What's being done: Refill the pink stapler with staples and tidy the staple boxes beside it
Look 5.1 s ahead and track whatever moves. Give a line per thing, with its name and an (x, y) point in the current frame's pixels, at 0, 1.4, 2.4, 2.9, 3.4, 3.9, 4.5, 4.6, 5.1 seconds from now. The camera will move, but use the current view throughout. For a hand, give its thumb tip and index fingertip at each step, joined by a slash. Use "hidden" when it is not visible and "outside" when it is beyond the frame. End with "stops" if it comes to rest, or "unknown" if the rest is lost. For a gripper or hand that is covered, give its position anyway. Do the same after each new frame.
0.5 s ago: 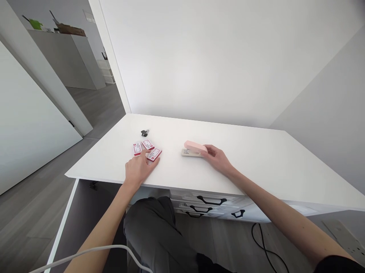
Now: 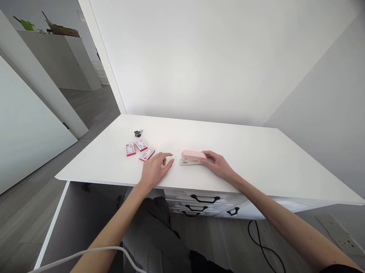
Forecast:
pink stapler: (193, 158) (197, 156) (201, 154) (204, 157) (205, 157) (208, 158) stops
red and white staple box: (147, 155) (147, 155) (147, 155) (147, 155) (147, 155) (150, 154) (161, 158) (166, 161) (173, 165)
left hand: (172, 160)/(171, 156) (192, 161)/(186, 165) (195, 162)/(193, 160) (194, 163)/(192, 161) (191, 160)/(190, 159) (155, 156)/(144, 149) (162, 162)/(157, 158) (166, 165)/(163, 160) (174, 169)/(170, 163)
right hand: (201, 160)/(199, 155) (196, 157)/(194, 154) (201, 155)/(199, 149) (205, 152)/(204, 149) (215, 145)/(214, 139) (233, 160)/(233, 156) (226, 163)/(225, 166) (224, 166)/(223, 171) (223, 162)/(226, 164)

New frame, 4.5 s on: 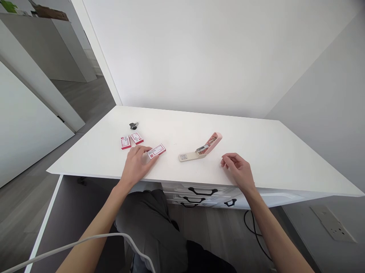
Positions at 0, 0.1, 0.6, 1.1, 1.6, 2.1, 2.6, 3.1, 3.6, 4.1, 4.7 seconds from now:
red and white staple box: (156, 152) (161, 154) (168, 158) (171, 161) (178, 165) (178, 164) (179, 160) (182, 157) (179, 161) (171, 165) (145, 150)
left hand: (157, 156)/(152, 151) (162, 159)/(158, 154) (169, 163)/(166, 157) (171, 166)/(168, 159) (178, 172)/(176, 162) (178, 170)/(177, 160) (168, 162)/(173, 157) (169, 161)/(171, 157) (173, 166)/(170, 167) (173, 168)/(167, 169) (144, 148)/(140, 155)
right hand: (224, 157)/(222, 159) (221, 159)/(220, 164) (221, 155)/(224, 158) (215, 162)/(218, 167) (199, 172)/(199, 172) (185, 165)/(188, 161) (190, 164)/(189, 162) (192, 158)/(194, 156) (187, 159)/(188, 158) (178, 165)/(180, 159) (172, 171)/(172, 163)

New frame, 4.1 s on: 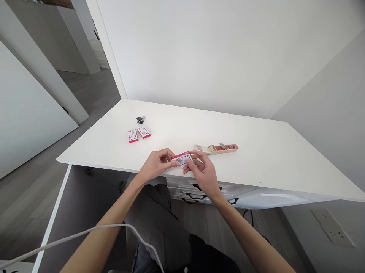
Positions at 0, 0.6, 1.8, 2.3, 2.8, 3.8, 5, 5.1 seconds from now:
red and white staple box: (182, 159) (153, 143) (150, 141) stops
silver strip of staples: hidden (178, 162) (219, 149) (220, 150) (218, 150) (223, 142) (220, 143) hidden
left hand: (181, 162)/(174, 163) (152, 141)/(146, 148) (213, 150)/(213, 146) (219, 149)/(213, 152) (213, 148)/(210, 148) (196, 161)/(200, 150) stops
right hand: (187, 159)/(189, 153) (179, 166)/(179, 158) (222, 141)/(213, 146) (220, 143)/(212, 150) (220, 153)/(219, 151) (223, 142)/(224, 146) (222, 148)/(221, 144) (228, 150)/(226, 144)

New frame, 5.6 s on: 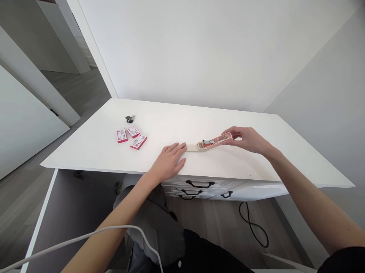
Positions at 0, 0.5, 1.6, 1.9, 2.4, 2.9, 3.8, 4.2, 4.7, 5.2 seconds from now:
pink stapler: (205, 145) (204, 146) (192, 149) (195, 150) (196, 139) stops
red and white staple box: (139, 142) (139, 142) (139, 142) (139, 142) (142, 142) (184, 143) stops
red and white staple box: (133, 132) (133, 132) (133, 132) (133, 132) (133, 132) (133, 132) (166, 143) (173, 141) (183, 138) (185, 139)
left hand: (185, 159)/(189, 148) (184, 159)/(188, 149) (182, 159)/(183, 149) (167, 154)/(167, 143) (147, 151)/(143, 139) (180, 152)/(184, 139) (166, 148)/(167, 141) (174, 147)/(171, 135) (182, 146)/(177, 127) (185, 147)/(181, 126)
right hand: (222, 142)/(222, 138) (209, 140)/(210, 137) (188, 150)/(191, 149) (198, 155)/(197, 148) (195, 148)/(200, 140) (191, 153)/(197, 134) stops

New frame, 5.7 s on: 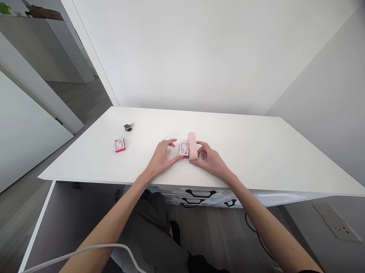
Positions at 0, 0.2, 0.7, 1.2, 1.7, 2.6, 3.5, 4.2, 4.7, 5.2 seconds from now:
red and white staple box: (120, 145) (120, 145) (120, 145) (119, 145) (156, 146) (184, 147) stops
black binder clip: (128, 127) (128, 127) (128, 127) (128, 127) (128, 127) (128, 127) (140, 128) (183, 138) stops
left hand: (182, 155)/(177, 141) (182, 156)/(178, 142) (174, 157)/(175, 141) (128, 149)/(121, 135) (161, 153)/(155, 134) (156, 131)/(152, 124) (143, 136)/(141, 125) (172, 148)/(182, 131) (157, 144)/(159, 135) (132, 145)/(130, 138)
right hand: (192, 161)/(195, 144) (192, 161)/(195, 144) (192, 161)/(195, 143) (192, 161)/(195, 143) (192, 160)/(194, 143) (191, 160)/(193, 143) (192, 159)/(193, 143) (191, 159)/(193, 142) (191, 159)/(196, 142) (149, 169)/(147, 155)

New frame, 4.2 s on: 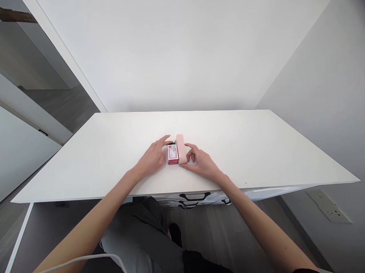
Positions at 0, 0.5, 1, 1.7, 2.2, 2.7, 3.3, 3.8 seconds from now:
pink stapler: (181, 149) (182, 149) (179, 152) (187, 149) (210, 145) (238, 142) (242, 142) (241, 143)
red and white staple box: (173, 163) (173, 163) (173, 163) (182, 163) (203, 155) (232, 153) (235, 154) (235, 156)
red and white staple box: (173, 160) (173, 160) (173, 160) (180, 160) (202, 153) (231, 150) (234, 151) (235, 152)
red and white staple box: (173, 152) (173, 152) (173, 152) (177, 154) (201, 147) (231, 144) (235, 145) (235, 145)
black binder clip: (172, 143) (172, 144) (172, 144) (173, 147) (195, 140) (221, 138) (225, 138) (226, 139)
left hand: (161, 155)/(170, 136) (145, 153)/(146, 142) (118, 155)/(116, 148) (117, 156)/(117, 148) (117, 156)/(118, 148) (118, 154)/(118, 146) (118, 155)/(118, 147) (118, 159)/(118, 151)
right hand: (182, 165)/(183, 147) (181, 165)/(185, 147) (136, 182)/(132, 167) (148, 149)/(160, 138) (172, 141)/(180, 132) (200, 139)/(205, 130) (204, 139)/(209, 131) (203, 140)/(207, 132)

